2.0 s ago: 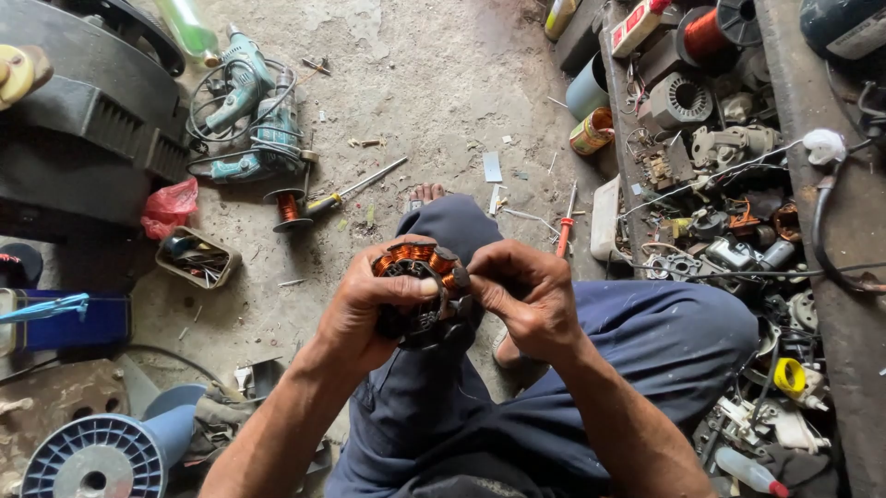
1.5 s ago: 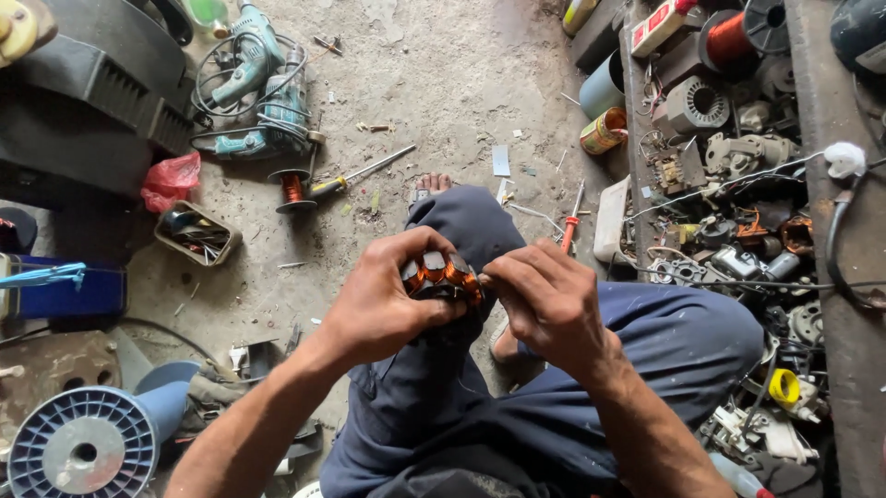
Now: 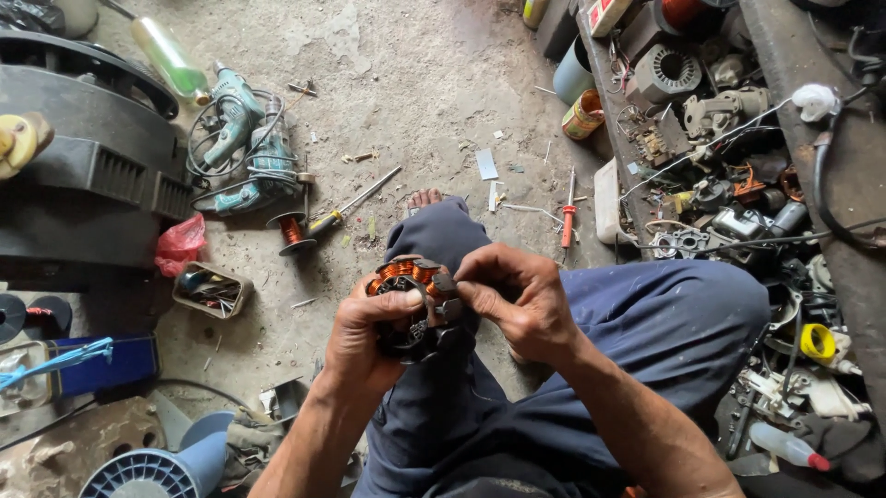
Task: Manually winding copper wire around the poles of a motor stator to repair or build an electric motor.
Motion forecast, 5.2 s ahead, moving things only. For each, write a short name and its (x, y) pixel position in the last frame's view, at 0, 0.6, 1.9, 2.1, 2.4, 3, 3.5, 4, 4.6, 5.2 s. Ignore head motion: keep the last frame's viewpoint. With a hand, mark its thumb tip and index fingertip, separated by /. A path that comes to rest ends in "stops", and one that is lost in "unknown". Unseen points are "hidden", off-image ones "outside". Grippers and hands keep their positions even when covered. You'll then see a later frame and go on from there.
motor stator with copper coils: (414, 304) (428, 309) (426, 312) (432, 317) (427, 291) (415, 307) (424, 318) (426, 295) (418, 307) (432, 328)
thin copper wire strand: (455, 284) (467, 298) (469, 292) (468, 296) (467, 289) (470, 300) (463, 298) (466, 299) (469, 318) (467, 309)
left hand: (429, 291)/(421, 281) (450, 337)/(443, 295) (454, 319)/(440, 279) (463, 342)/(447, 304) (451, 306)/(434, 267) (447, 319)/(432, 278) (460, 346)/(447, 308) (448, 311)/(437, 275) (435, 323)/(425, 278) (463, 358)/(456, 310)
right hand: (458, 288)/(454, 283) (471, 285)/(469, 289) (468, 291)/(470, 297) (471, 284)/(472, 281) (472, 294)/(464, 295) (472, 302)/(469, 301) (466, 290)/(467, 290) (471, 304)/(459, 309) (482, 338)/(469, 323) (470, 306)/(470, 304)

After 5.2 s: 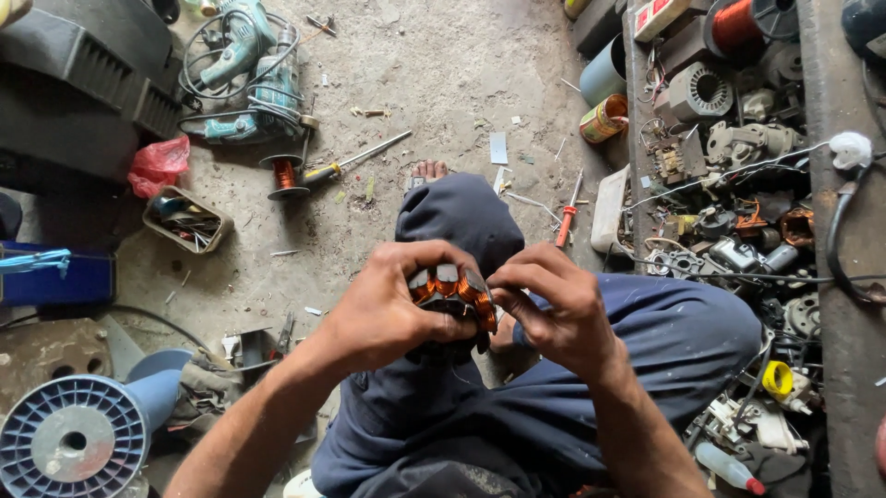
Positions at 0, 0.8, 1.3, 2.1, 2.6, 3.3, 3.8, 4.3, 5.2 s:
motor stator with copper coils: (451, 300) (455, 262) (448, 283) (458, 278) (454, 259) (454, 283) (458, 261) (459, 228) (446, 268)
thin copper wire strand: (489, 288) (503, 283) (497, 306) (500, 284) (502, 287) (501, 287) (497, 261) (502, 242) (490, 293)
left hand: (480, 337)/(479, 287) (470, 290)/(469, 245) (490, 308)/(475, 260) (480, 311)/(481, 269) (469, 288)/(465, 240) (494, 319)/(488, 266) (478, 290)/(479, 250) (484, 249)/(472, 206) (482, 316)/(470, 265)
right hand: (492, 285)/(493, 283) (520, 314)/(506, 286) (501, 321)/(501, 308) (503, 279)/(503, 282) (515, 315)/(503, 294) (488, 289)/(490, 294) (499, 254)/(500, 256) (516, 256)/(500, 247) (494, 300)/(489, 296)

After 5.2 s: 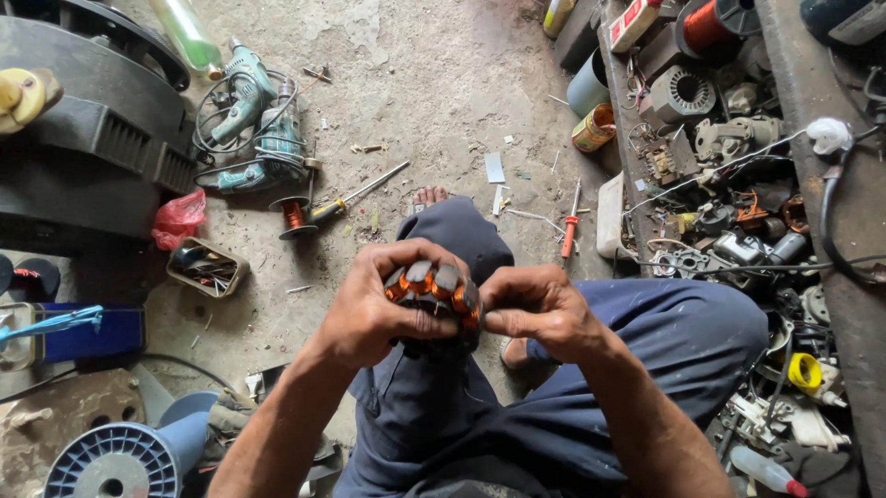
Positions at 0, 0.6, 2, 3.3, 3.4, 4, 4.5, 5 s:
motor stator with copper coils: (432, 296) (449, 309) (428, 238) (439, 305) (441, 302) (440, 258) (425, 248) (407, 263)
thin copper wire strand: (482, 315) (488, 301) (473, 256) (473, 291) (470, 291) (479, 250) (466, 253) (462, 282)
left hand: (470, 339)/(456, 290) (482, 350)/(477, 301) (457, 253)/(436, 212) (463, 341)/(454, 296) (460, 338)/(452, 297) (463, 265)/(446, 233) (453, 259)/(433, 223) (435, 285)/(418, 239)
right hand: (486, 322)/(481, 318) (484, 304)/(479, 301) (492, 267)/(479, 261) (469, 290)/(466, 294) (473, 284)/(472, 292) (493, 266)/(480, 250) (498, 274)/(473, 258) (474, 283)/(462, 265)

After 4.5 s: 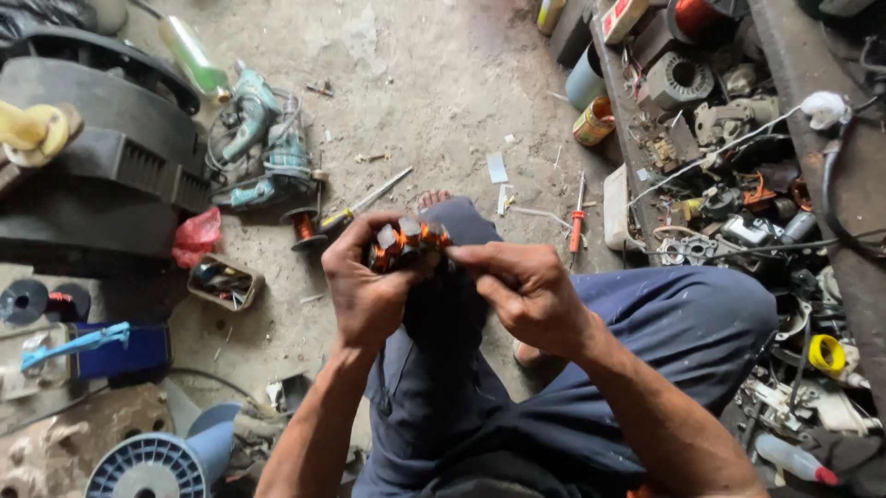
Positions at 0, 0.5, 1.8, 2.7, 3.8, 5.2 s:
motor stator with copper coils: (408, 252) (391, 268) (407, 303) (418, 280) (420, 252) (422, 245)
thin copper wire strand: (448, 253) (447, 283) (450, 297) (470, 269) (475, 266) (455, 247)
left hand: (437, 260)/(414, 226) (419, 288)/(400, 243) (411, 327)/(419, 284) (445, 286)/(430, 242) (466, 268)/(429, 229) (444, 243)/(431, 202)
right hand: (482, 272)/(456, 258) (459, 282)/(445, 266) (450, 304)/(454, 305) (471, 275)/(468, 271) (474, 275)/(469, 251) (467, 256)/(453, 254)

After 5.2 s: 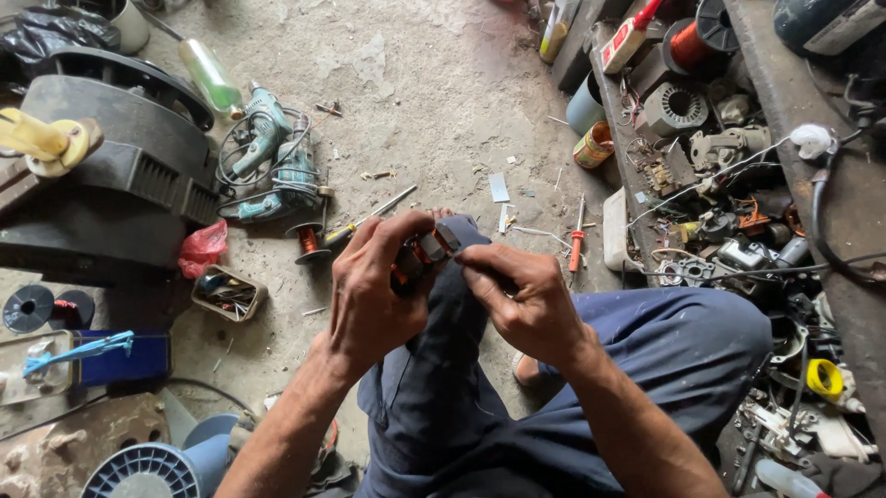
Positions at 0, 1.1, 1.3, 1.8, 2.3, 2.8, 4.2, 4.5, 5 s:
motor stator with copper coils: (425, 255) (440, 219) (442, 215) (452, 223) (443, 219) (425, 214) (442, 220) (442, 226) (447, 229)
thin copper wire strand: (457, 257) (572, 245) (564, 237) (623, 243) (602, 251) (652, 341) (479, 228) (475, 216) (474, 224)
small gray spool of copper wire: hidden (538, 321) (533, 312) (481, 328) (492, 321) (499, 317) stops
left hand: (447, 254)/(435, 214) (469, 223)/(448, 192) (459, 221)/(446, 187) (470, 232)/(456, 190) (464, 235)/(449, 182) (449, 229)/(428, 184) (472, 238)/(462, 196) (480, 251)/(455, 205) (467, 248)/(446, 197)
right hand: (468, 267)/(455, 264) (621, 270)/(608, 277) (663, 275)/(655, 245) (743, 213)/(773, 195) (654, 283)/(644, 273) (785, 313)/(765, 287) (493, 217)/(483, 220) (476, 224)/(476, 222) (475, 231)/(473, 234)

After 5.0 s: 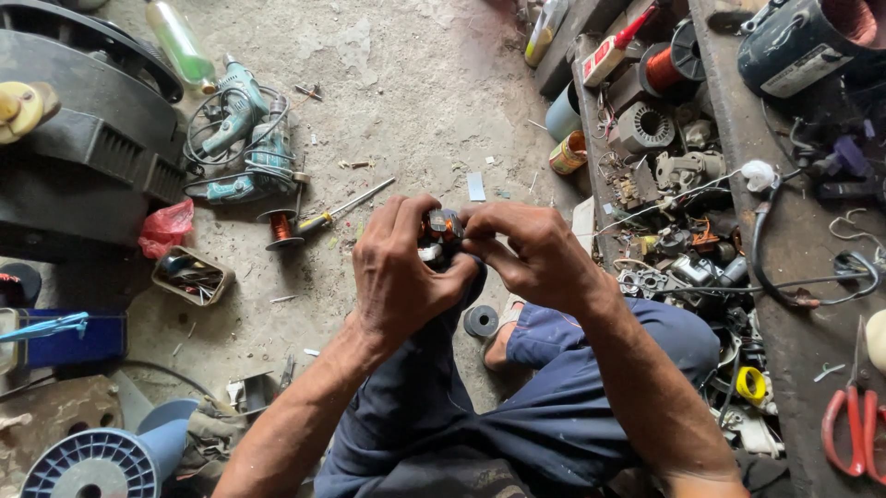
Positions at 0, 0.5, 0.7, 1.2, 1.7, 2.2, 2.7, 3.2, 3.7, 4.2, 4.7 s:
thin copper wire strand: (464, 232) (466, 227) (463, 223) (464, 228) (474, 243) (476, 257) (469, 233) (465, 237) (470, 227) (464, 233) (466, 240)
left hand: (455, 254)/(439, 206) (455, 254)/(446, 218) (458, 258)/(450, 219) (452, 263)/(466, 222) (457, 261)/(460, 224) (460, 252)/(460, 216) (473, 272)/(459, 216) (454, 260)/(438, 191) (454, 259)/(452, 212) (455, 268)/(459, 230) (446, 262)/(449, 221)
right hand: (464, 239)/(463, 242) (464, 223)/(465, 223) (460, 223)/(458, 223) (455, 229)/(457, 234) (477, 246)/(469, 257) (483, 265)/(475, 267) (468, 237)/(473, 238) (459, 244)/(464, 247) (471, 227)/(471, 231) (458, 238)/(462, 241) (466, 244)/(462, 254)

